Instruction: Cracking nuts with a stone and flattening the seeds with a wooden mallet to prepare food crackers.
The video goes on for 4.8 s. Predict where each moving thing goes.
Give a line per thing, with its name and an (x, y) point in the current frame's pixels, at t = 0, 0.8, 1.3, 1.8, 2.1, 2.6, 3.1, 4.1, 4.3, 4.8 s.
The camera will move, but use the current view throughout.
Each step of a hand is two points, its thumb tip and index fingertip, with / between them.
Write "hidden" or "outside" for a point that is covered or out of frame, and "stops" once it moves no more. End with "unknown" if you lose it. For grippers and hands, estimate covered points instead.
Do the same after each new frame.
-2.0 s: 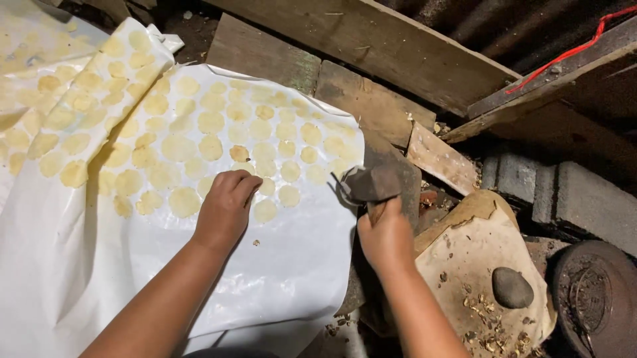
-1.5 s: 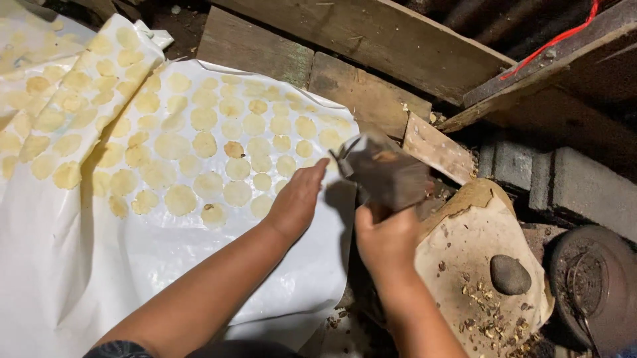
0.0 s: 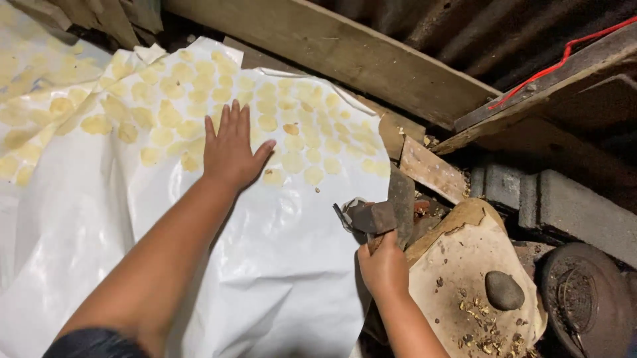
square-headed mallet with wooden handle: (373, 224) (410, 238) stops
white plastic sheet with flattened crackers: (214, 194) (381, 185) stops
long-handled wire strainer: (574, 303) (574, 303) (571, 336) (579, 301) (578, 308) outside outside outside outside outside
perforated metal ladle: hidden hidden outside outside outside outside (625, 299) (600, 289) (587, 282) (597, 288)
left hand: (273, 149)/(246, 111) (270, 272)/(278, 233) (455, 341)/(492, 303) (547, 354)/outside outside (581, 332)/(575, 338) (574, 334)/(572, 341) (573, 337)/(568, 347) (573, 335)/(570, 345) (562, 332)/(550, 344)
right hand: (365, 247)/(385, 233) (433, 328)/(435, 298) outside outside outside outside outside outside outside outside

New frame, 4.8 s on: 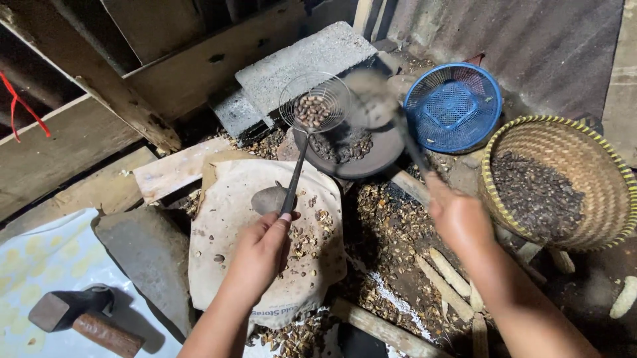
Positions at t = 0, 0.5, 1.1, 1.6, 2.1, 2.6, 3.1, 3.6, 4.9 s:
round grey stone: (270, 200) (270, 200) (270, 200) (270, 200) (270, 200) (270, 200) (280, 200) (335, 214) (292, 230)
long-handled wire strainer: (310, 122) (351, 148) (360, 143) (368, 145) stops
perforated metal ladle: (376, 103) (562, 161) (555, 148) (555, 148) (555, 148) (555, 148) hidden hidden hidden
handful of roasted nuts: hidden hidden (347, 129) (349, 129) (347, 119) (362, 125) (262, 257) (277, 243) (273, 244)
left hand: (284, 220)/(297, 231) (349, 227)/(359, 236) (280, 244)/(253, 226) (364, 297)/(362, 271) (316, 245)/(317, 229) (292, 202)/(308, 189) (254, 238)/(264, 234) (292, 244)/(288, 233) (292, 243)/(284, 233)
right hand: (440, 200)/(438, 177) (508, 214)/(519, 206) (427, 215)/(417, 194) (354, 138)/(363, 129) (350, 127)/(359, 124) (365, 117)/(362, 117) (287, 221)/(274, 194) (339, 215)/(339, 198) (308, 238)/(299, 217)

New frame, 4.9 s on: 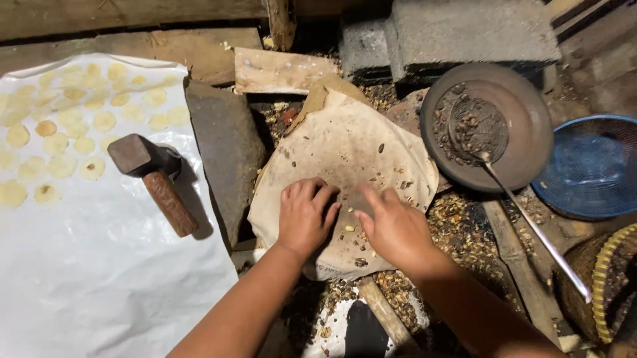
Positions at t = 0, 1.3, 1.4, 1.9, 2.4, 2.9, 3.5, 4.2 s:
round grey stone: (362, 202) (360, 193) (351, 201) (351, 195) (351, 191) (348, 200) (348, 197) (333, 190)
handful of roasted nuts: (328, 202) (317, 201) (327, 203) (325, 205) (333, 206) (334, 213) (341, 221) (333, 220)
left hand: (338, 206)/(334, 193) (324, 204)/(321, 194) (330, 203)/(324, 198) (316, 210)/(318, 195) (336, 209)/(325, 193) (312, 214)/(320, 199) (333, 206)/(323, 188) (310, 206)/(308, 201)
right hand: (362, 212)/(361, 187) (350, 207)/(353, 181) (349, 215)/(350, 190) (346, 205)/(352, 181) (349, 210)/(353, 184) (341, 212)/(350, 187) (350, 213)/(351, 186) (332, 203)/(332, 179)

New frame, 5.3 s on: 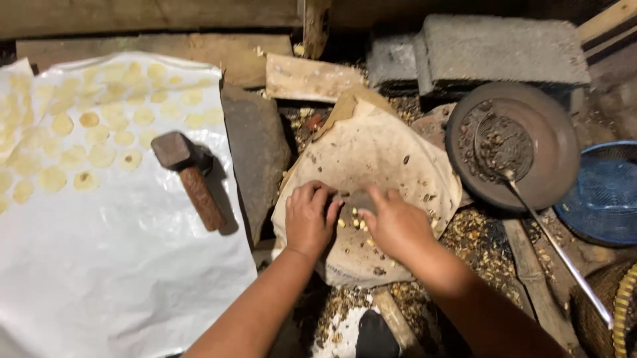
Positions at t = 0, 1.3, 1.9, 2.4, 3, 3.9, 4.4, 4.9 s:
round grey stone: (363, 203) (359, 193) (339, 189) (344, 185) (333, 179) (395, 179) (401, 183) (401, 183)
handful of roasted nuts: (353, 221) (340, 212) (342, 218) stops
left hand: (341, 204)/(331, 191) (321, 195)/(325, 184) (320, 201)/(318, 190) (311, 194)/(319, 177) (321, 202)/(314, 176) (322, 209)/(317, 188) (328, 211)/(324, 207) (313, 227)/(310, 230)
right hand: (360, 214)/(364, 188) (345, 203)/(356, 184) (338, 206)/(335, 179) (341, 196)/(341, 174) (336, 195)/(335, 168) (381, 197)/(381, 175) (361, 233)/(362, 223) (356, 241)/(352, 232)

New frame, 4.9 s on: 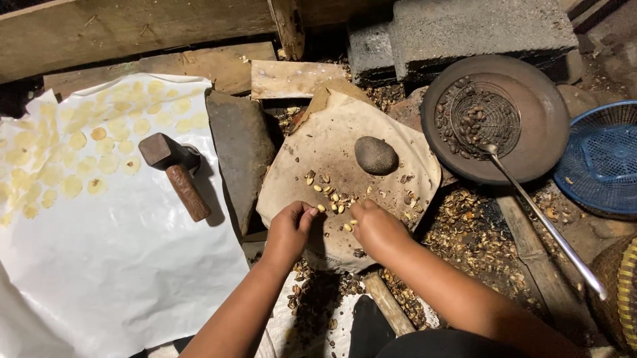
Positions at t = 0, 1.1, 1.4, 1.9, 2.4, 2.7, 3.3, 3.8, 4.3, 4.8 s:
square-headed mallet with wooden handle: (174, 169) (174, 169) (174, 169) (174, 169) (174, 169) (174, 169) (174, 169) (174, 169) (174, 169) (223, 166)
handful of roasted nuts: (334, 203) (336, 201) (329, 199) (331, 202) (318, 198) (337, 198) (337, 201) (315, 212) (227, 158) hidden
left hand: (315, 213)/(313, 217) (318, 198)/(319, 199) (300, 200)/(308, 207) (327, 227)/(331, 213) (294, 195)/(299, 201) (321, 191)/(311, 187) (311, 203)/(313, 198) (312, 191)/(323, 196) (227, 152)/(244, 150) (216, 185)/(214, 176)
right hand: (359, 223)/(355, 216) (351, 227)/(351, 221) (349, 231)/(347, 226) (342, 207)/(346, 201) (324, 199)/(325, 192) (342, 198)/(341, 191) (342, 210)/(339, 206) (326, 213)/(317, 200) (317, 191)/(309, 178) (269, 189)/(281, 176)

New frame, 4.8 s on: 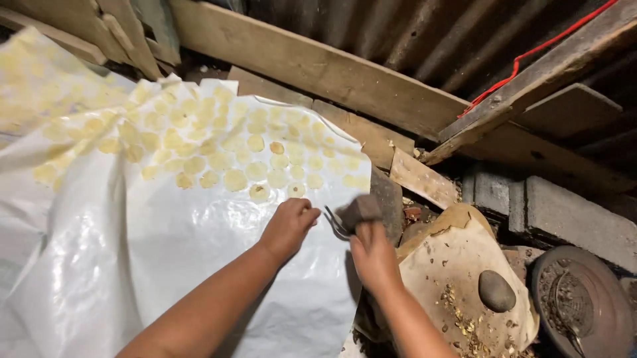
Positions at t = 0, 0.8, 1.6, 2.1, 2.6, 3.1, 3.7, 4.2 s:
square-headed mallet with wooden handle: (362, 218) (367, 195) (365, 153) (334, 168) (336, 176) (384, 132) (332, 162) (374, 190)
left hand: (313, 220)/(316, 212) (330, 191)/(327, 188) (315, 189)/(309, 174) (304, 189)/(301, 189) (310, 183)/(307, 183) (319, 175)/(321, 153) (306, 218)/(304, 205) (319, 195)/(321, 187)
right hand: (355, 244)/(367, 236) (369, 211)/(389, 202) (353, 179)/(369, 176) (339, 192)/(356, 182) (345, 198)/(363, 185) (364, 163)/(380, 152) (337, 187)/(350, 180) (377, 225)/(390, 214)

